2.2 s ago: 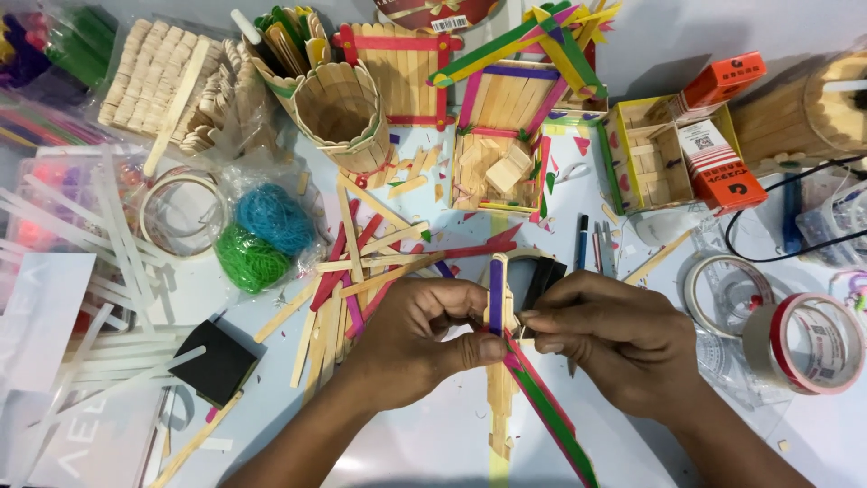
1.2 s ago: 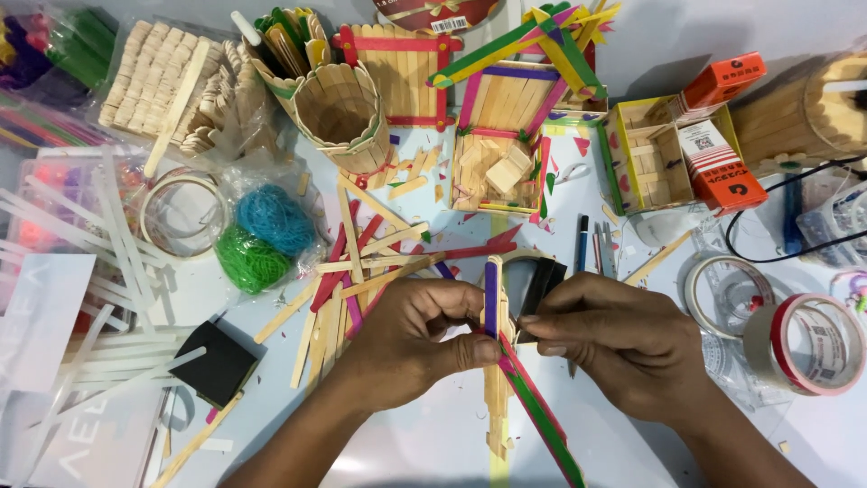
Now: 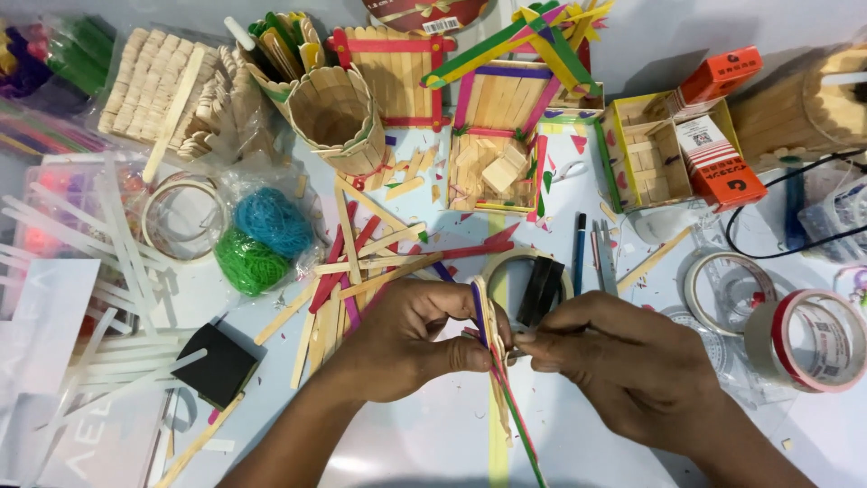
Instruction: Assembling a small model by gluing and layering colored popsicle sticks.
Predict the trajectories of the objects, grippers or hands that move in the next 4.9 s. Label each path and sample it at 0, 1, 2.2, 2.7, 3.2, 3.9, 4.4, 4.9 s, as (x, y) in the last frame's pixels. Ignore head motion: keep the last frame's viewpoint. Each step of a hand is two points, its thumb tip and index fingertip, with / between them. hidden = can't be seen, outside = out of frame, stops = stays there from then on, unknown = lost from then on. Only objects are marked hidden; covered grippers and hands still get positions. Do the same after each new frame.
popsicle stick airplane model: (497, 361) (497, 360) (492, 367) (489, 361) (489, 358) (486, 358) (488, 356) (462, 337)
clear and yellow utility knife: (516, 352) (515, 353) (511, 361) (509, 358) (507, 358) (505, 361) (507, 361) (536, 329)
left hand: (500, 360)/(507, 340) (498, 357)/(506, 341) (493, 362)/(499, 351) (493, 356)/(496, 348) (495, 354)/(496, 342) (494, 353)/(492, 348) (494, 352)/(492, 347) (454, 344)/(484, 311)
right hand: (548, 355)/(526, 340) (551, 356)/(522, 341) (534, 379)/(526, 363) (541, 366)/(526, 356) (538, 368)/(526, 354) (537, 371)/(526, 361) (540, 371)/(529, 361) (559, 344)/(550, 311)

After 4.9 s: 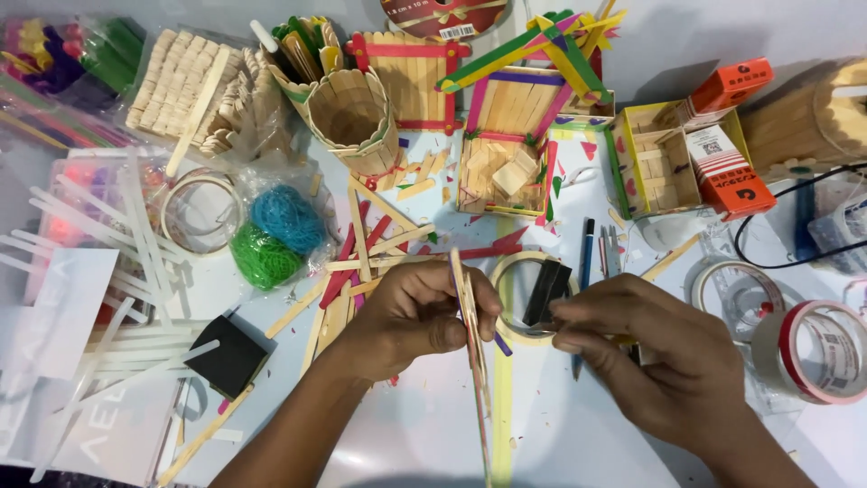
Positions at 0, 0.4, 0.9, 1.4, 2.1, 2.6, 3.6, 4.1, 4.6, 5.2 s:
popsicle stick airplane model: (471, 332) (491, 340) (495, 344) (493, 344) (479, 339) (494, 289) (535, 283) (522, 336) (519, 335) (522, 305)
clear and yellow utility knife: (545, 327) (522, 345) (519, 345) (515, 352) (546, 347) (620, 278) (661, 253) (608, 266) (607, 275) (593, 393)
left hand: (464, 338)/(493, 308) (494, 339)/(509, 318) (495, 344)/(513, 319) (497, 341)/(511, 321) (479, 344)/(483, 329) (482, 300)/(511, 331) (470, 282)/(464, 215) (494, 317)/(500, 300) (530, 350)/(535, 329) (516, 309)/(518, 292)
right hand: (567, 342)/(559, 309) (540, 364)/(533, 337) (539, 361)/(531, 338) (542, 368)/(531, 351) (568, 361)/(555, 338) (598, 291)/(603, 306) (614, 259)/(610, 265) (569, 279)/(590, 303) (560, 291)/(562, 287) (572, 328)/(554, 341)

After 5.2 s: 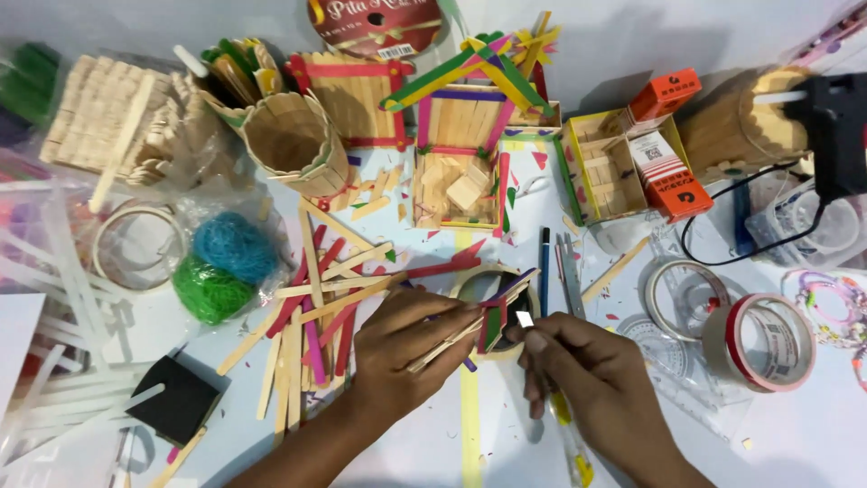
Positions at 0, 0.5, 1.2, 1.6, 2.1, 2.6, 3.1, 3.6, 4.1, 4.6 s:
right hand: (534, 339)/(518, 354) (524, 333)/(510, 347) (523, 331)/(509, 351) (525, 333)/(510, 350) (526, 333)/(514, 351) (523, 334)/(510, 355) (523, 333)/(510, 356) (521, 334)/(504, 354) (519, 335)/(498, 352) (518, 337)/(496, 353)

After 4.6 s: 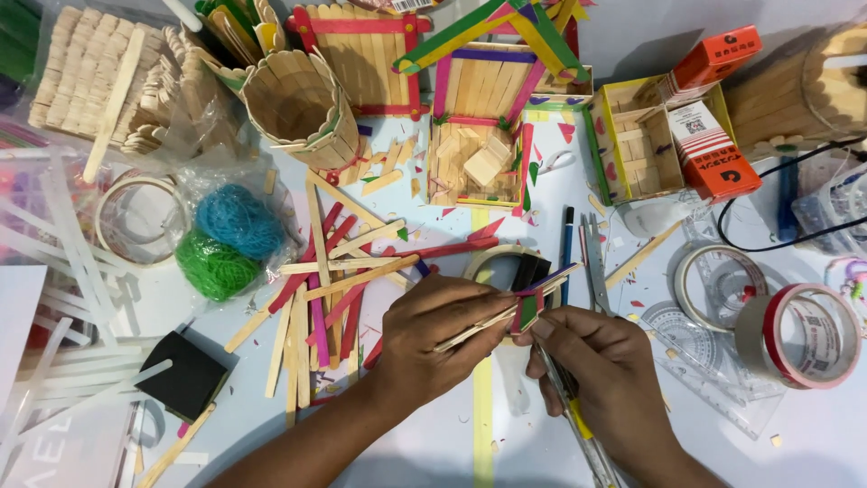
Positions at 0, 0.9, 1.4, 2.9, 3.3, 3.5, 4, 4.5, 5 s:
popsicle stick airplane model: (511, 312) (512, 313) (517, 316) (502, 296) (501, 302) (503, 301) (512, 286) (521, 287) (521, 283)
clear and yellow utility knife: (572, 404) (567, 413) (548, 421) (609, 366) (607, 369) (609, 369) (612, 365) (612, 364) (615, 357)
left hand: (510, 315)/(508, 297) (511, 316)/(509, 298) (503, 312)/(515, 304) (383, 243)/(388, 224) (406, 256)/(451, 253) (415, 264)/(456, 272) (464, 291)/(473, 270) (469, 310)/(478, 278) (472, 292)/(478, 273)
right hand: (538, 323)/(514, 339) (534, 328)/(510, 345) (512, 345)/(491, 361) (578, 289)/(577, 300) (576, 293)/(574, 302) (578, 292)/(578, 301) (588, 278)/(585, 282) (591, 272)/(583, 279) (593, 272)/(590, 275)

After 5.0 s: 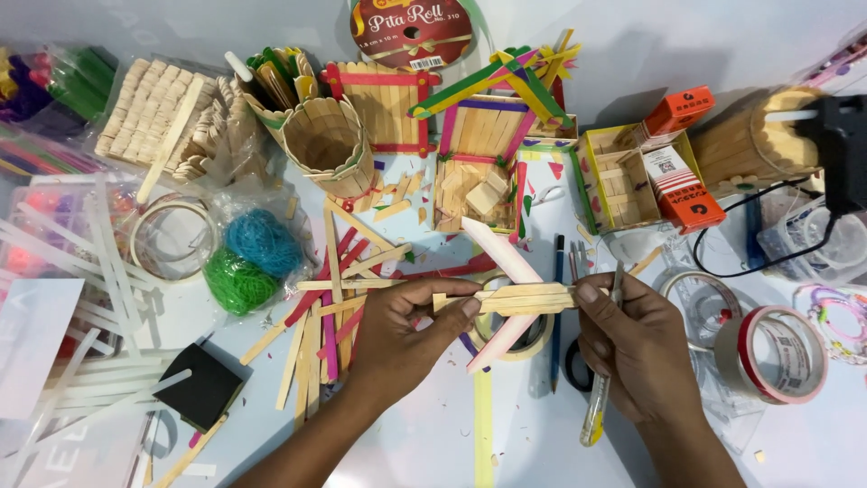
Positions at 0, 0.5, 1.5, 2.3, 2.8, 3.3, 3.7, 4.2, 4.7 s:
popsicle stick airplane model: (518, 298) (519, 299) (533, 306) (537, 302) (536, 302) (532, 302) (530, 306) (526, 305) (490, 312)
clear and yellow utility knife: (603, 366) (605, 365) (617, 348) (624, 343) (622, 343) (620, 345) (616, 347) (609, 358) (582, 406)
left hand: (474, 304)/(480, 288) (476, 307)/(481, 289) (471, 316)/(490, 328) (498, 329)/(499, 324) (499, 329)/(500, 325) (490, 321)/(491, 313) (485, 321)/(485, 299) (473, 312)/(472, 284) (465, 308)/(464, 288)
right hand: (581, 290)/(579, 292) (583, 288)/(579, 291) (603, 295)/(599, 268) (611, 289)/(611, 256) (608, 287)/(607, 253) (606, 288)/(600, 265) (610, 286)/(601, 298) (596, 289)/(589, 308) (545, 315)/(547, 351)

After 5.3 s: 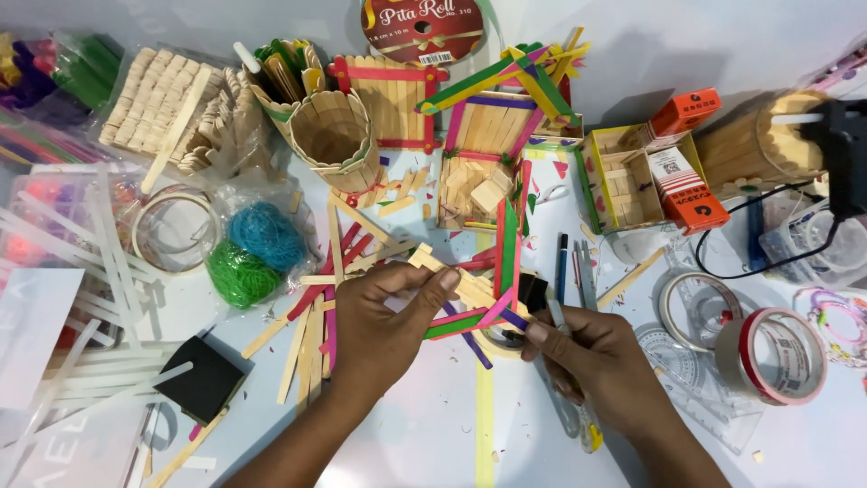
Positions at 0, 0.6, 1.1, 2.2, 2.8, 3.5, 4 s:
popsicle stick airplane model: (481, 294) (488, 297) (495, 295) (504, 326) (498, 327) (496, 342) (499, 376)
clear and yellow utility knife: (574, 373) (582, 369) (590, 356) (597, 361) (591, 346) (601, 343) (598, 378)
left hand: (454, 276)/(457, 285) (459, 280)/(405, 319) (459, 285)/(463, 282) (472, 329)/(485, 311) (500, 332)/(509, 322) (492, 346)/(502, 333) (499, 375)/(509, 370)
right hand: (532, 326)/(528, 358) (548, 319)/(534, 329) (563, 307)/(546, 316) (574, 310)/(558, 312) (558, 318)/(541, 315) (622, 318)/(556, 311) (610, 350)/(555, 350)

